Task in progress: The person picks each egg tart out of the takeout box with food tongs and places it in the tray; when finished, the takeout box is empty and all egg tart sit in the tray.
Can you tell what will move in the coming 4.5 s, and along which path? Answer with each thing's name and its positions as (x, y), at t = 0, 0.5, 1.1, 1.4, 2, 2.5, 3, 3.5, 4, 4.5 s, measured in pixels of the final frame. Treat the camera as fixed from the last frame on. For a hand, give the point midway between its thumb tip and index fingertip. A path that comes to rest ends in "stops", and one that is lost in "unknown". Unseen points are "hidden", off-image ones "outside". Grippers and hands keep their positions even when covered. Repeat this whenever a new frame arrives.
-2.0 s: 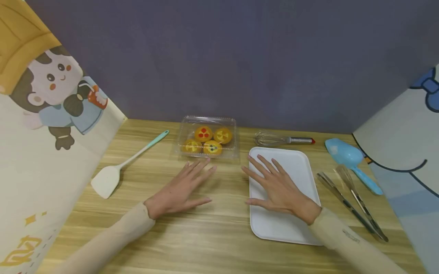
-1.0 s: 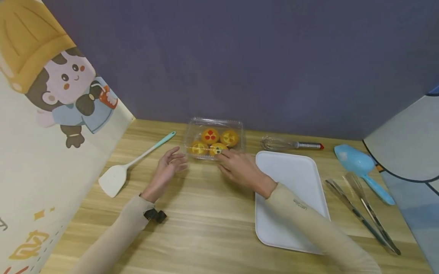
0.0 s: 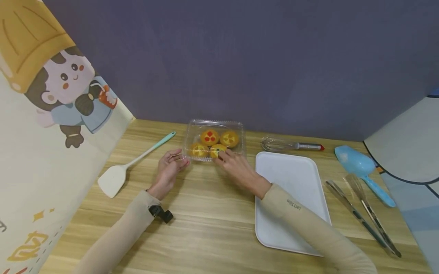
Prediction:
clear plastic takeout box: (215, 142) (215, 146) (214, 148) (214, 148) (214, 147) (213, 147) (212, 159) (212, 168) (212, 171) (212, 174)
egg tart with yellow fruit pieces: (199, 151) (199, 154) (198, 157) (198, 158) (198, 158) (198, 159) (194, 179) (192, 192) stops
egg tart with red berries: (210, 138) (210, 141) (210, 144) (210, 144) (210, 144) (209, 145) (207, 162) (205, 173) stops
egg tart with yellow fruit pieces: (230, 139) (230, 142) (231, 145) (230, 146) (230, 146) (229, 147) (229, 166) (228, 175) stops
egg tart with blueberries: (218, 151) (218, 155) (218, 158) (218, 159) (218, 159) (219, 161) (216, 181) (216, 193) stops
left hand: (184, 156) (184, 159) (183, 163) (182, 162) (183, 150) (184, 145) (181, 162) (177, 175) stops
right hand: (222, 160) (222, 163) (221, 164) (222, 159) (237, 143) (250, 130) (253, 126) (246, 151) (247, 158) (247, 160)

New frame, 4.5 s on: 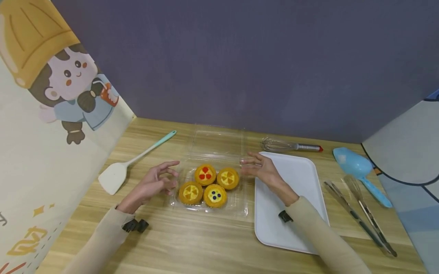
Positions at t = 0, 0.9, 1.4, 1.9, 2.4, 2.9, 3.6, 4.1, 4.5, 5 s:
metal food tongs: (362, 215) (362, 215) (362, 215) (362, 215) (358, 213) (358, 212) (349, 203) (319, 188) (294, 179) (264, 173)
right hand: (247, 161) (284, 168) (331, 178) (365, 202) (360, 205) (358, 203) (348, 194) (315, 183) (289, 175) (254, 175)

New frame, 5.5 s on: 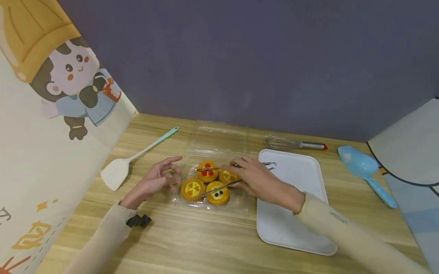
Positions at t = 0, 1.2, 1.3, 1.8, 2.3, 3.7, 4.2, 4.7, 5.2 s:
metal food tongs: (235, 174) (211, 163) (211, 162) (208, 166) (209, 168) (279, 157) (311, 158) (308, 162) (304, 161)
egg tart with yellow fruit pieces: (193, 190) (193, 190) (193, 190) (190, 190) (189, 190) (239, 160) (271, 156) (273, 161) (271, 161)
right hand: (228, 178) (208, 172) (207, 171) (203, 175) (204, 175) (270, 160) (300, 160) (300, 163) (297, 163)

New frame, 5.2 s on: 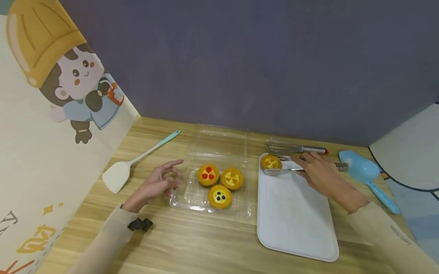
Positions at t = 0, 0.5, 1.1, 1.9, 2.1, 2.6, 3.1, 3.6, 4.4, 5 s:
metal food tongs: (305, 164) (305, 165) (307, 168) (266, 170) (255, 173) (240, 175) (233, 174) (232, 174) (233, 174) (248, 173)
right hand: (297, 166) (298, 166) (298, 168) (256, 172) (246, 175) (232, 176) (225, 175) (225, 175) (227, 175) (241, 174)

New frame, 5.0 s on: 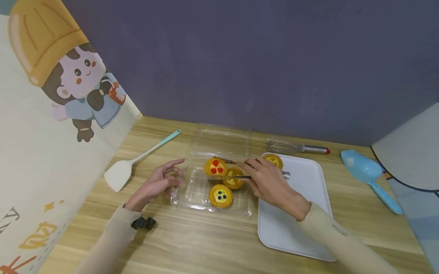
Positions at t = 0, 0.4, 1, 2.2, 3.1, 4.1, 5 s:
metal food tongs: (248, 171) (282, 169) (331, 178) (338, 184) (327, 178) (272, 174) (264, 171)
egg tart with red berries: (216, 168) (245, 160) (297, 162) (305, 168) stops
right hand: (241, 172) (272, 169) (324, 175) (334, 183) (317, 174) (263, 176) (257, 173)

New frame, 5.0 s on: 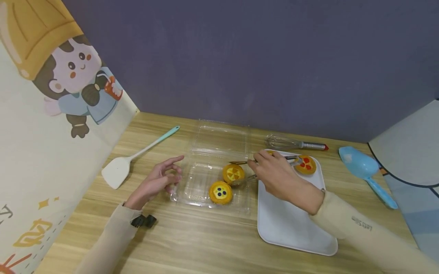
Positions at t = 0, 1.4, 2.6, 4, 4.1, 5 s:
metal food tongs: (265, 167) (265, 169) (313, 177) (356, 205) (356, 205) (334, 194)
egg tart with yellow fruit pieces: (233, 174) (232, 173) (270, 165) (309, 190) stops
right hand: (257, 170) (256, 172) (302, 178) (345, 205) (344, 205) (321, 191)

